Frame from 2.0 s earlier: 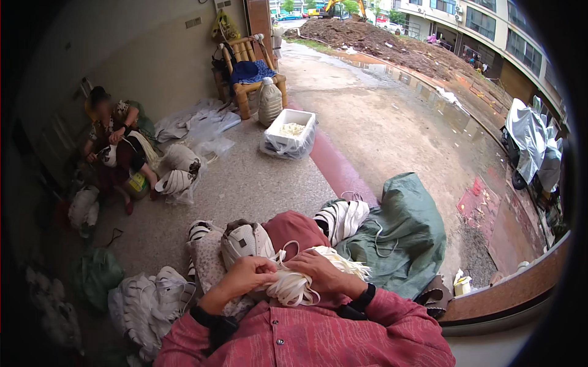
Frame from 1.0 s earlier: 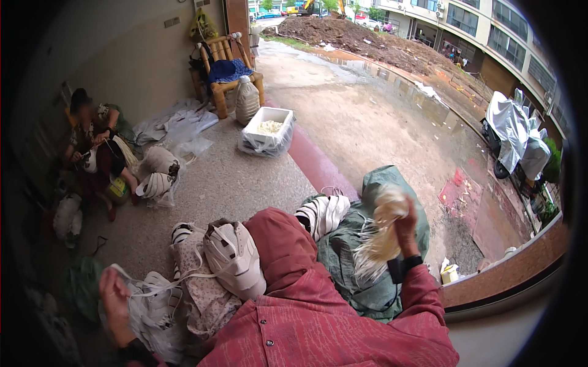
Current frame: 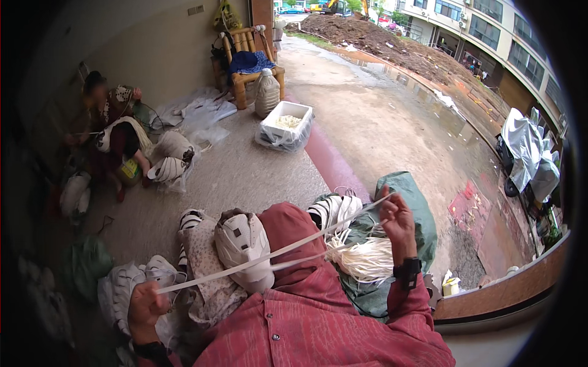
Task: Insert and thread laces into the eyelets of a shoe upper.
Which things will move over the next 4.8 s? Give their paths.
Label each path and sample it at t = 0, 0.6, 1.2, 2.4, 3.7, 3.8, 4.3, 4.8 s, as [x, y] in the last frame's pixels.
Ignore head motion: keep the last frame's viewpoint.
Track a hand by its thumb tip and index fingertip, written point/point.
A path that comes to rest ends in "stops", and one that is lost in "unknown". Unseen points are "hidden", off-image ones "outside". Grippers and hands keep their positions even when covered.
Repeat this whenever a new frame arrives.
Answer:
single flat cream shoelace: [276, 254] [289, 284] [259, 295] [263, 291] [263, 290] [263, 290] [230, 304] [240, 264]
left hand: [153, 288]/[157, 304] [114, 303]/[116, 301] [197, 247]/[199, 243] [245, 250]/[244, 248] [243, 251]/[239, 246] [242, 250]/[239, 245] [139, 268]/[136, 269] [137, 249]/[141, 243]
right hand: [399, 193]/[395, 195] [436, 230]/[435, 226] [338, 203]/[335, 196] [259, 245]/[258, 243] [256, 248]/[253, 244] [256, 248]/[253, 243] [276, 244]/[277, 242] [387, 210]/[377, 210]

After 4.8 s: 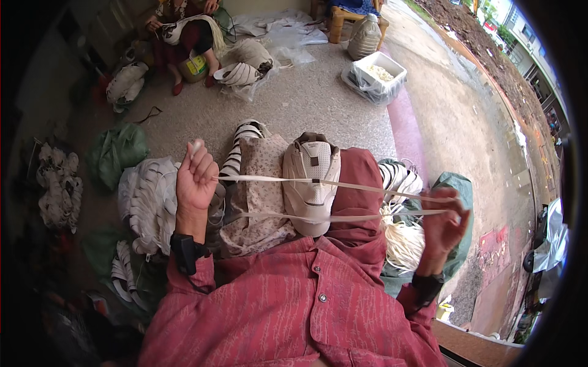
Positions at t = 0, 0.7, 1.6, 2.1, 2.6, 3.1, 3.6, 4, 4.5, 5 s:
single flat cream shoelace: [317, 202] [316, 181] [318, 182] [319, 186] [315, 183] [315, 183] [307, 189] [307, 187] [312, 189] [311, 184]
left hand: [186, 146]/[194, 139] [112, 219]/[111, 213] [321, 170]/[324, 167] [320, 177]/[321, 176] [285, 176]/[287, 165] [294, 187]/[295, 178] [297, 184]/[297, 186] [301, 182]/[297, 185] [301, 176]/[299, 165] [302, 184]/[304, 174]
right hand: [469, 213]/[463, 208] [459, 224]/[456, 217] [343, 184]/[342, 182] [329, 188]/[329, 189] [331, 188]/[330, 177] [332, 183]/[329, 176] [315, 193]/[315, 187] [314, 193]/[314, 188] [318, 193]/[318, 188] [312, 177]/[311, 177]

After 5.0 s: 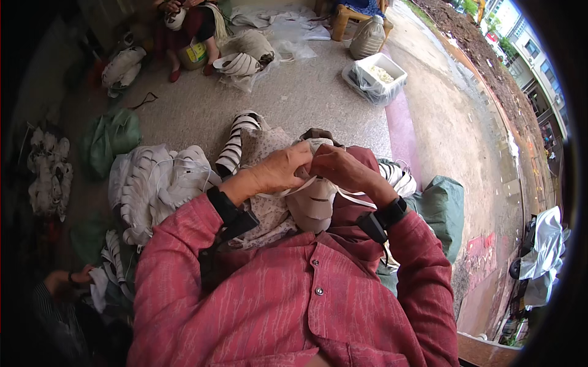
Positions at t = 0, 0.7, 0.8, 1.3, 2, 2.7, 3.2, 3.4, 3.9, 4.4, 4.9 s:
single flat cream shoelace: [314, 180] [318, 177] [318, 177] [322, 178] [324, 181] [322, 184] [318, 180] [312, 180] [312, 178] [321, 180] [326, 181]
left hand: [305, 179]/[308, 169] [302, 179]/[302, 175] [302, 179]/[301, 175] [313, 173]/[313, 163] [326, 176]/[327, 174] [323, 179]/[331, 174] [326, 150]/[331, 155] [304, 137]/[311, 143] [296, 153]/[309, 156] [310, 160]/[319, 160] [316, 177]/[318, 172]
right hand: [316, 173]/[314, 173] [325, 159]/[323, 157] [322, 164]/[319, 160] [360, 128]/[355, 128] [331, 190]/[337, 174] [335, 187]/[338, 176] [329, 180]/[330, 174] [325, 177]/[323, 169] [318, 179]/[318, 173] [323, 159]/[323, 155] [323, 153]/[320, 156]

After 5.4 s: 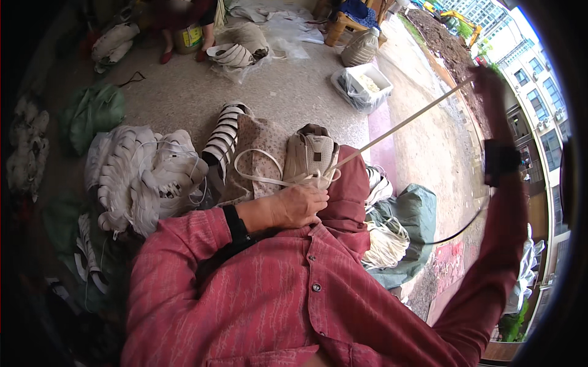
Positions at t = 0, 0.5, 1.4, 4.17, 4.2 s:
single flat cream shoelace: [326, 174] [326, 175] [323, 168] [312, 172] [310, 173]
left hand: [316, 221]/[325, 206] [298, 164]/[314, 154] [320, 143]/[325, 146] [163, 126]/[171, 136] [165, 129]/[175, 139]
right hand: [472, 70]/[464, 66] [437, 100]/[428, 99] [335, 140]/[326, 134] [449, 183]/[449, 178] [440, 182]/[441, 178]

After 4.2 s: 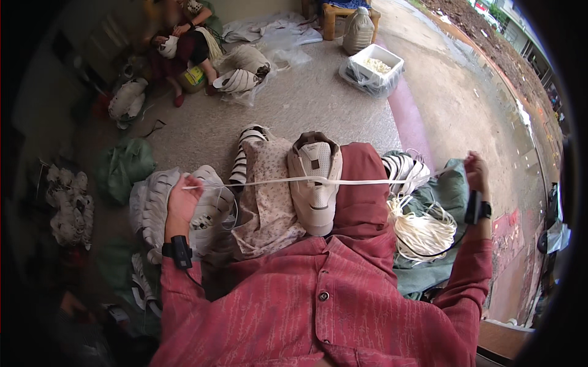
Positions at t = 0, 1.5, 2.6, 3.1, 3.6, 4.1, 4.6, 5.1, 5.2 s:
single flat cream shoelace: [322, 181] [319, 208] [321, 183] [324, 183] [326, 186] [328, 187] [326, 185] [301, 173] [300, 176]
left hand: [181, 172]/[192, 179] [348, 253]/[340, 248] [181, 181]/[183, 181] [324, 173]/[327, 167] [325, 176]/[327, 173] [327, 179]/[328, 174] [324, 167]/[322, 163] [139, 100]/[135, 98] [186, 128]/[184, 127]
right hand: [474, 152]/[475, 147] [323, 181]/[324, 177] [475, 183]/[471, 179] [341, 183]/[339, 181] [337, 181]/[335, 183] [337, 183]/[337, 168] [337, 175]/[340, 170] [333, 168]/[333, 165] [335, 169]/[333, 164]

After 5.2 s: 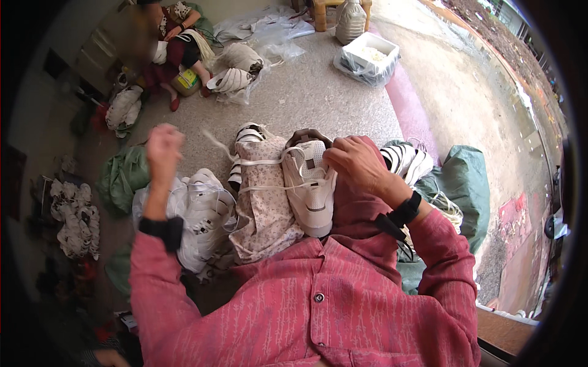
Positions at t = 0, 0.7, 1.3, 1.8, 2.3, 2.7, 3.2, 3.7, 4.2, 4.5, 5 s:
single flat cream shoelace: [296, 174] [310, 180] [324, 180] [316, 187] [316, 182] [325, 172] [324, 173] [330, 175] [319, 178] stops
left hand: [176, 136]/[174, 135] [290, 189]/[298, 183] [307, 239]/[311, 236] [293, 209]/[293, 210] [309, 186]/[309, 177] [314, 181]/[309, 177] [319, 176]/[311, 172] [326, 195]/[314, 178] [168, 140]/[180, 141] [123, 169]/[129, 164] [223, 166]/[233, 161]
right hand: [330, 166]/[328, 161] [343, 136]/[336, 143] [385, 165]/[383, 161] [332, 187]/[331, 184] [330, 176]/[336, 184] [340, 171]/[336, 172] [344, 155]/[342, 162] [329, 129]/[337, 128] [383, 130]/[379, 134] [447, 171]/[441, 178] [347, 176]/[344, 174]

